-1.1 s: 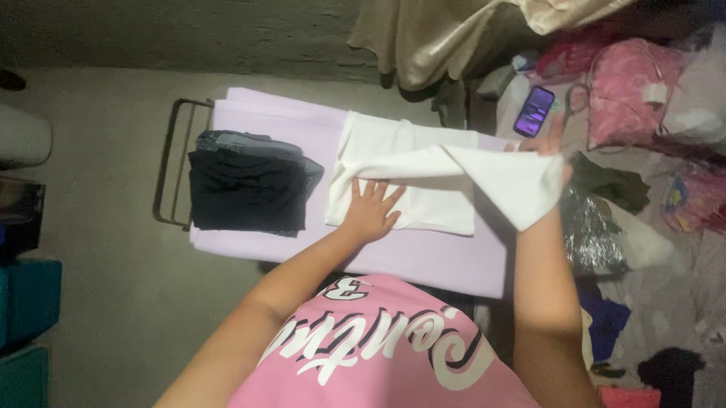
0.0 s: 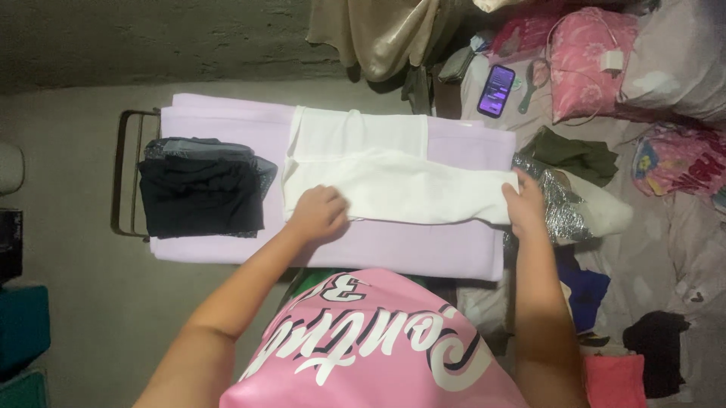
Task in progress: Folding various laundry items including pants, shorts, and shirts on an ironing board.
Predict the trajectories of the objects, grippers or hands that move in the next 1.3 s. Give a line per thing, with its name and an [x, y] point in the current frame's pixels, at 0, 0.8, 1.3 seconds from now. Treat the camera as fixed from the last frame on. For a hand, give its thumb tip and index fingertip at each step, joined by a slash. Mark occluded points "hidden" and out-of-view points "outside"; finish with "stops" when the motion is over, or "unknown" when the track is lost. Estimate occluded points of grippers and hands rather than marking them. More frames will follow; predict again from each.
white long-sleeved shirt: [380, 176] [375, 173] [394, 156]
left hand: [344, 216]/[347, 205] [338, 230]/[360, 209] [349, 194]/[368, 176]
right hand: [502, 185]/[512, 167] [440, 233]/[413, 211] [450, 183]/[438, 172]

